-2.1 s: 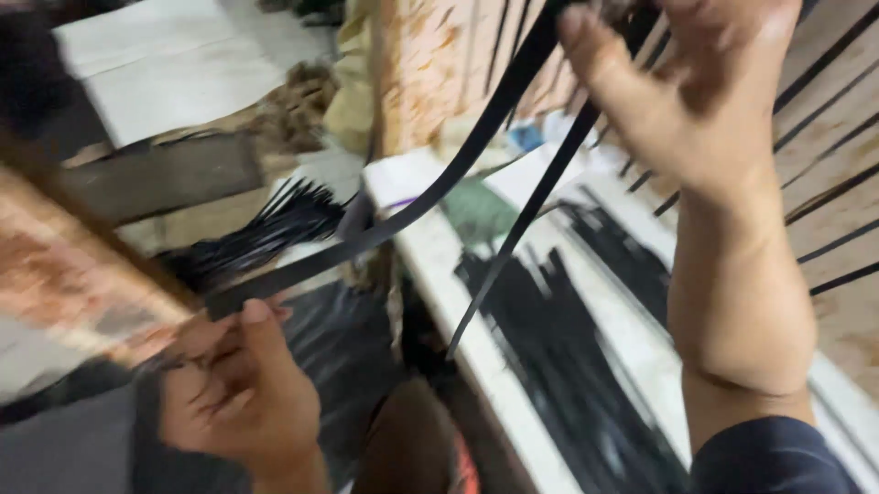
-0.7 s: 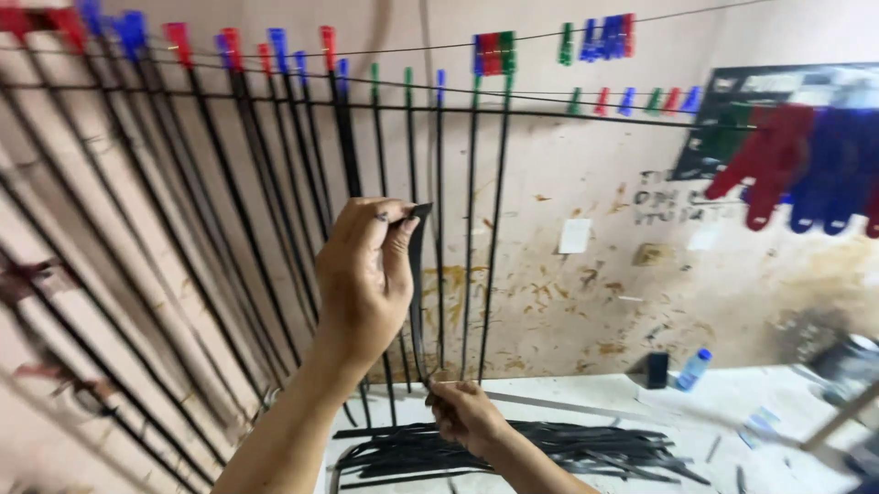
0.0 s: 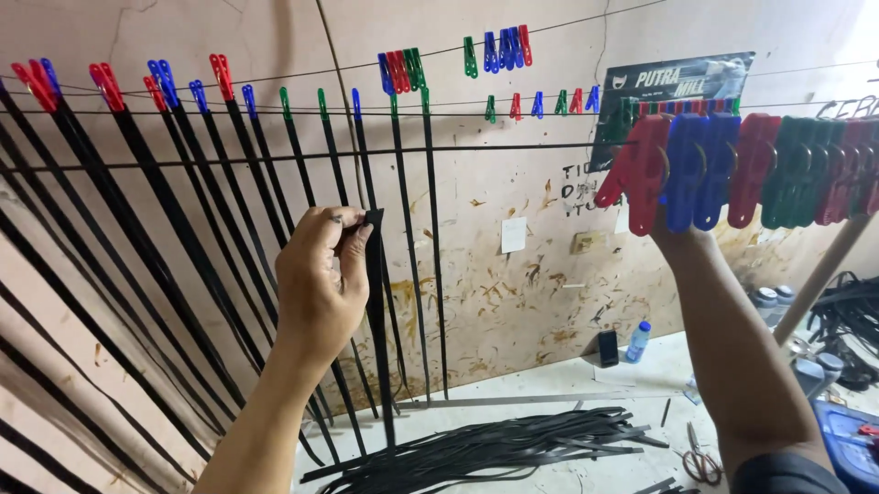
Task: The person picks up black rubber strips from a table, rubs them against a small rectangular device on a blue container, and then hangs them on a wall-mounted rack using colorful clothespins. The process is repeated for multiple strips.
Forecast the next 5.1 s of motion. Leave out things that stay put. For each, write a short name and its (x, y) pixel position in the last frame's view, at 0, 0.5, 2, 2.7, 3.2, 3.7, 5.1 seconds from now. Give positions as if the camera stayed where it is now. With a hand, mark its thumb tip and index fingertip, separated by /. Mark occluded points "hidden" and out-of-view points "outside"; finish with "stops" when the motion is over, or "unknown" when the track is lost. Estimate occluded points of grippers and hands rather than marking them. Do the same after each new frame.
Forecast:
black rubber strip: (380, 333) (425, 341) (420, 324) (414, 337) (363, 349) (254, 385) outside
green clothespin: hidden hidden (422, 129) (417, 133) (338, 136) (201, 138) outside
left hand: (364, 223)/(361, 220) (389, 216)/(388, 209) (416, 174)/(418, 169) (411, 169)/(412, 157) (343, 260)/(343, 224) (268, 319)/(270, 277) (67, 427)/(53, 383)
right hand: (592, 187)/(622, 170) (592, 158)/(607, 144) (430, 103)/(418, 89) (425, 113)/(414, 83) (341, 106)/(338, 92) (202, 93)/(209, 103) outside

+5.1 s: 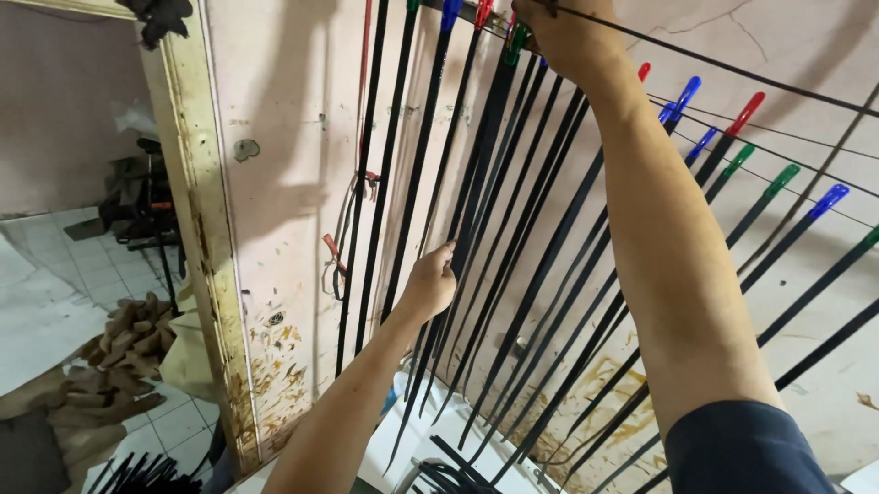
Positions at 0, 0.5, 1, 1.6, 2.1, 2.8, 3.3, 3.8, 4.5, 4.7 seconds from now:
black rubber strip: (460, 254) (454, 239) (450, 247) (449, 303) (449, 303) (449, 303) (449, 303) (449, 303) hidden hidden
left hand: (443, 276)/(452, 245) (437, 282)/(446, 249) (435, 285)/(441, 253) (463, 327)/(458, 293) (479, 420)/(481, 376) outside outside outside outside outside
right hand: outside/(528, 19) outside outside (546, 214)/(545, 223) (528, 364)/(535, 369) outside outside outside outside outside

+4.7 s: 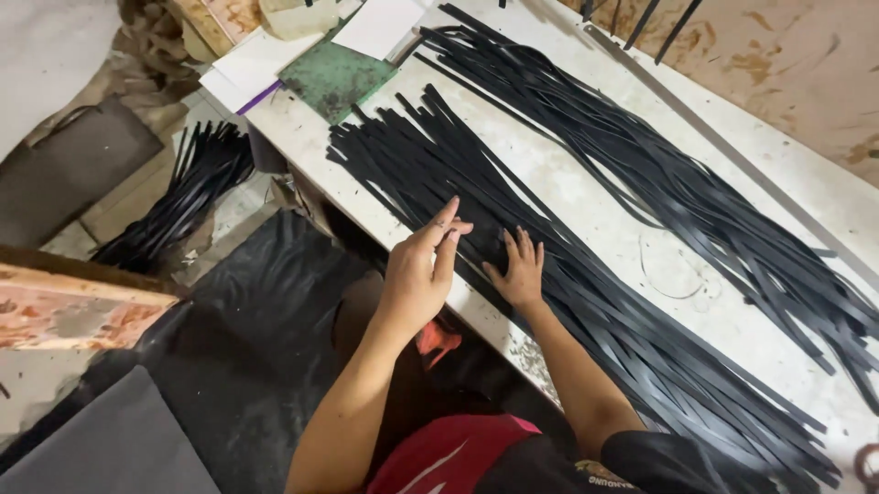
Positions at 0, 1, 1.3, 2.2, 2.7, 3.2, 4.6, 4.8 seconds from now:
black rubber strip: hidden (526, 309) (544, 300) (756, 359) (802, 438) outside outside outside
left hand: (454, 235)/(460, 199) (484, 292)/(481, 256) (508, 295)/(507, 262) (744, 362)/(760, 351) (797, 423)/(796, 404) outside outside outside
right hand: (487, 263)/(506, 230) (521, 318)/(528, 310) (537, 306)/(540, 296) (793, 378)/(853, 351) (822, 474)/(817, 471) outside outside outside

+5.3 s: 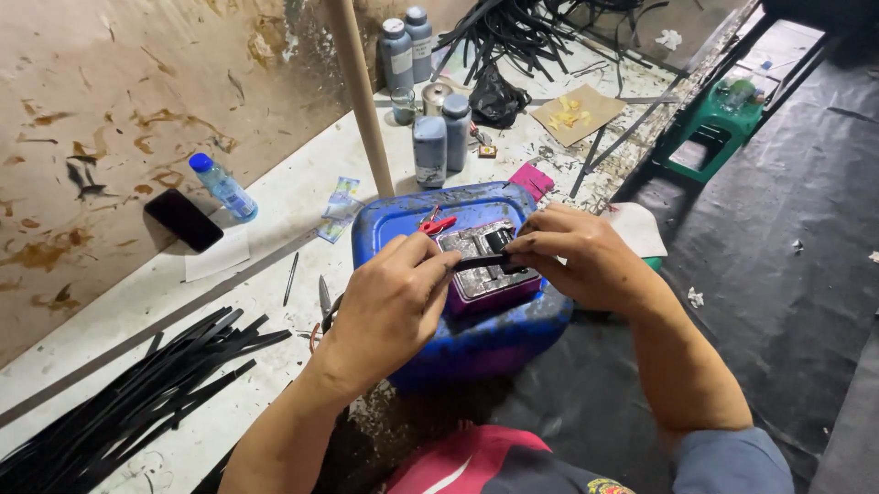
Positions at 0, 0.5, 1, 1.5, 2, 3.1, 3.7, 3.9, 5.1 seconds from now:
black rubber strip: (475, 262) (477, 260) (481, 257) (480, 255) (491, 250) (510, 247) stops
left hand: (451, 275)/(458, 265) (465, 269)/(471, 260) (465, 267)/(475, 261) (464, 265)/(474, 258) (477, 264)/(483, 262) (489, 259)/(504, 249) stops
right hand: (514, 254)/(513, 258) (500, 251)/(499, 254) (500, 248)/(500, 252) (496, 248)/(498, 252) (511, 245)/(511, 249) (540, 238)/(538, 242) (543, 236)/(539, 241) (547, 233)/(541, 239) (525, 238)/(524, 240)

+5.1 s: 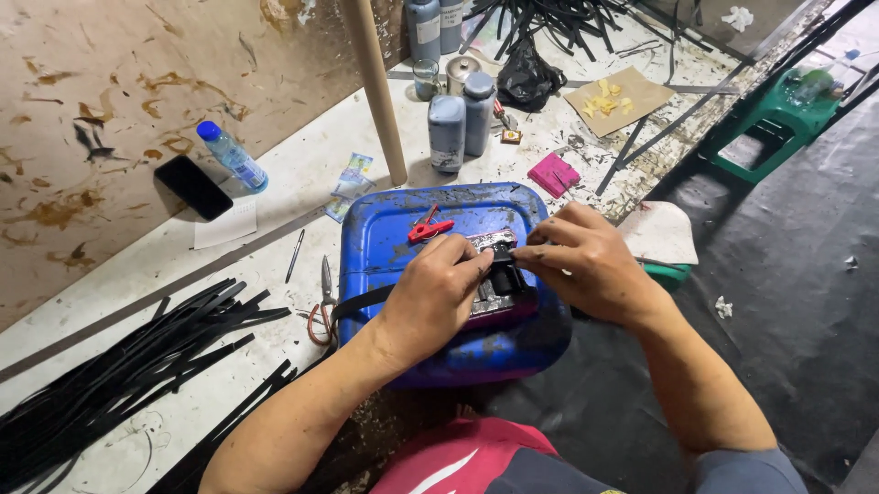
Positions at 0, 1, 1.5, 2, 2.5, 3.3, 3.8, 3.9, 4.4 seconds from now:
right hand: (520, 256)/(518, 259) (527, 256)/(528, 257) (532, 256)/(533, 257) (528, 259)/(527, 261) (522, 259)/(520, 261) (545, 257)/(545, 260) (541, 256)/(545, 257) (522, 260)/(524, 262) (508, 262)/(510, 264)

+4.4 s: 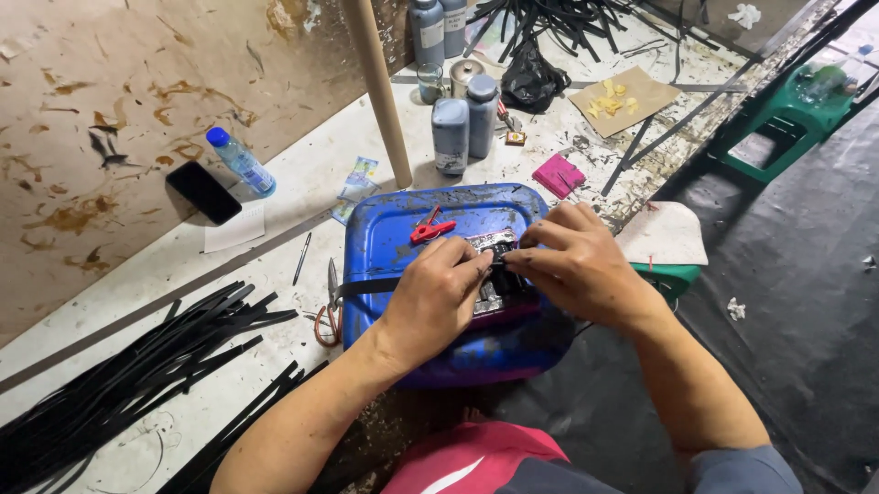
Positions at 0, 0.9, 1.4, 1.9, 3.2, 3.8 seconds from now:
black rubber strip: (499, 263) (510, 263) (508, 263) (502, 263) (519, 261) (500, 264)
right hand: (510, 262)/(512, 264) (526, 260)/(530, 262) (526, 262)/(529, 263) (518, 263)/(519, 265) (535, 261)/(539, 263) (511, 263)/(515, 266)

